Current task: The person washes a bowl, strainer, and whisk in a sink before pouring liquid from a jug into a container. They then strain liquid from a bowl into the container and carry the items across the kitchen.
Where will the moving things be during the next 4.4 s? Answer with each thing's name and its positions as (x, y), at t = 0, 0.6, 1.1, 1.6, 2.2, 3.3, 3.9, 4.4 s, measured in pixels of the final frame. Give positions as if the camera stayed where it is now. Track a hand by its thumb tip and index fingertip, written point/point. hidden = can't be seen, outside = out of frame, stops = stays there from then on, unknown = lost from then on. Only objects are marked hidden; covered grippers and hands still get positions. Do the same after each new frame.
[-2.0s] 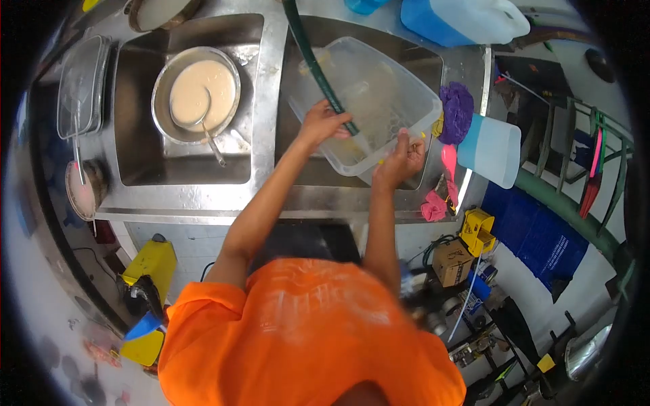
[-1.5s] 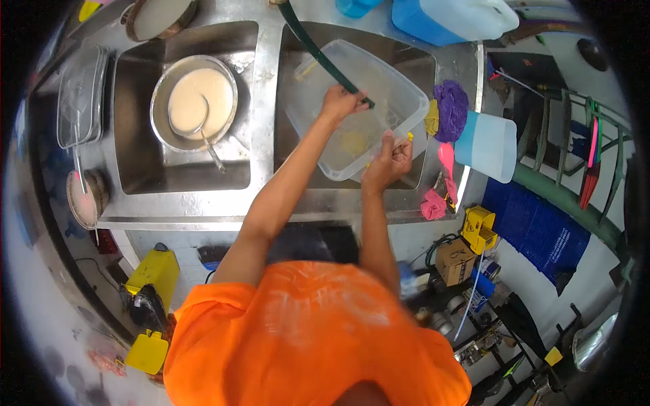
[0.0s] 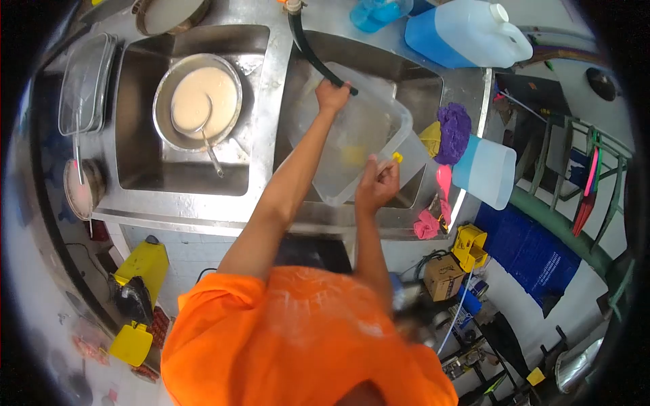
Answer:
clear plastic tub with yellow handles: (351, 132) (382, 135) (375, 140) (368, 139) (371, 139) (350, 136) (410, 169) (456, 219)
dark green tap hose: (313, 59) (294, 57) (300, 66) (306, 63) (313, 56) (328, 69) (307, 69) (307, 69)
left hand: (344, 83)/(334, 83) (313, 82)/(306, 76) (325, 88)/(322, 91) (338, 109)/(331, 104) (340, 75)/(337, 66) (370, 118)/(364, 103) (350, 153)/(350, 144) (399, 181)/(402, 177)
right hand: (376, 158)/(379, 171) (371, 185)/(379, 192) (373, 185)/(380, 190) (365, 181)/(372, 185) (370, 155)/(380, 166) (394, 154)/(397, 165) (332, 234)/(335, 251) (308, 298)/(311, 309)

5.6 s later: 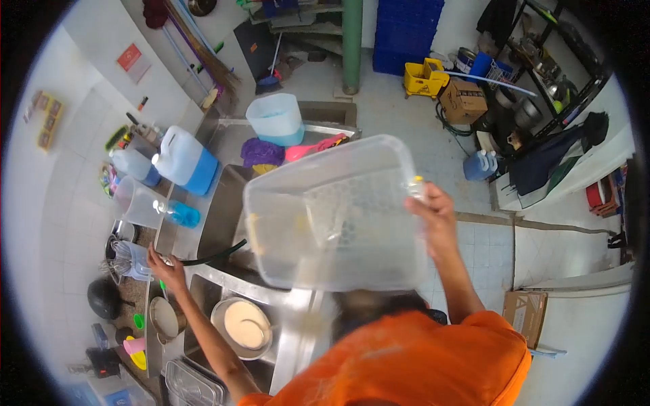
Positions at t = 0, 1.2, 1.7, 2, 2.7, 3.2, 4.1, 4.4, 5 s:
clear plastic tub with yellow handles: (335, 215) (503, 185) (471, 108) (451, 68) (376, 45) (363, 55) (364, 45) (364, 45) hidden
left hand: (170, 258)/(156, 245) (388, 176)/(384, 174) (383, 105)/(380, 103) (370, 95)/(368, 95) (383, 74)/(385, 77) (390, 58)/(392, 63) (433, 83)/(431, 87) (451, 105)/(449, 109) (462, 151)/(460, 155)
right hand: (408, 201)/(414, 198) (504, 197)/(508, 202) (491, 125)/(495, 128) (466, 75)/(472, 79) (385, 53)/(390, 56) (367, 65)/(364, 67) (412, 37)/(414, 38) (390, 59)/(391, 61) (392, 105)/(390, 107)

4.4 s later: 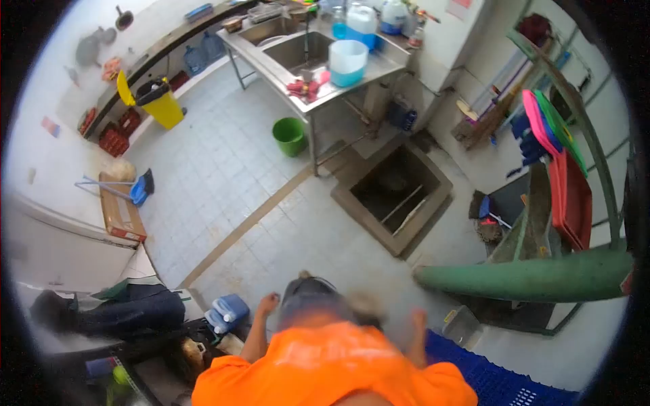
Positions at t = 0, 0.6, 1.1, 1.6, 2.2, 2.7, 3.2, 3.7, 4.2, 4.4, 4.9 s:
dark green tap hose: (307, 43) (307, 43) (307, 43) (307, 43) (312, 40) (309, 26) (297, 26) (302, 26) stops
metal pan with green handle: hidden (301, 14) (301, 14) (301, 14) (301, 14) (301, 14) (301, 14) (303, 16) (294, 11) (289, 10) (278, 16)
left hand: (279, 299)/(279, 295) (225, 218)/(226, 217) (197, 202)/(201, 206) (206, 84)/(209, 86) (311, 42)/(307, 46) (298, 27)/(293, 36) (286, 25)/(287, 25) (211, 29)/(213, 33) (215, 34)/(215, 38) (210, 42)/(210, 45) (208, 57)/(209, 57)
right hand: (410, 310)/(408, 314) (334, 218)/(336, 220) (261, 102)/(260, 104) (285, 54)/(284, 55) (303, 27)/(304, 29) (309, 6)/(310, 8) outside (300, 19)/(304, 20) (283, 15)/(284, 17) (277, 14)/(277, 17) (262, 20)/(260, 22)

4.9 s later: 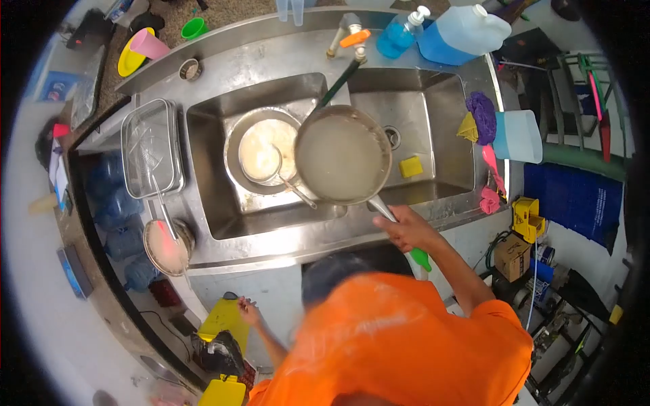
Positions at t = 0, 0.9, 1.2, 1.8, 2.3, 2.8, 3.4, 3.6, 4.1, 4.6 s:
metal pan with green handle: (342, 155) (370, 116) (370, 118) (370, 118) hidden hidden hidden hidden hidden hidden
clear plastic scrap: hidden hidden hidden hidden (241, 340) (225, 381) hidden hidden hidden hidden
left hand: (245, 300)/(243, 297) (295, 315)/(287, 310) (305, 309)/(300, 305) (312, 328)/(309, 326) (323, 348)/(323, 345) (368, 335)/(368, 334) (295, 360)/(295, 357) (295, 355)/(295, 353) (305, 354)/(306, 351) (294, 378)/(296, 375)
right hand: (377, 222)/(387, 229) (375, 150)/(378, 157) (406, 152)/(411, 134) (441, 139)/(443, 136) (254, 340)/(256, 336) (231, 378)/(227, 377) (201, 329)/(199, 329) (202, 353)/(201, 353) (199, 364)/(198, 365) (202, 317)/(202, 314)

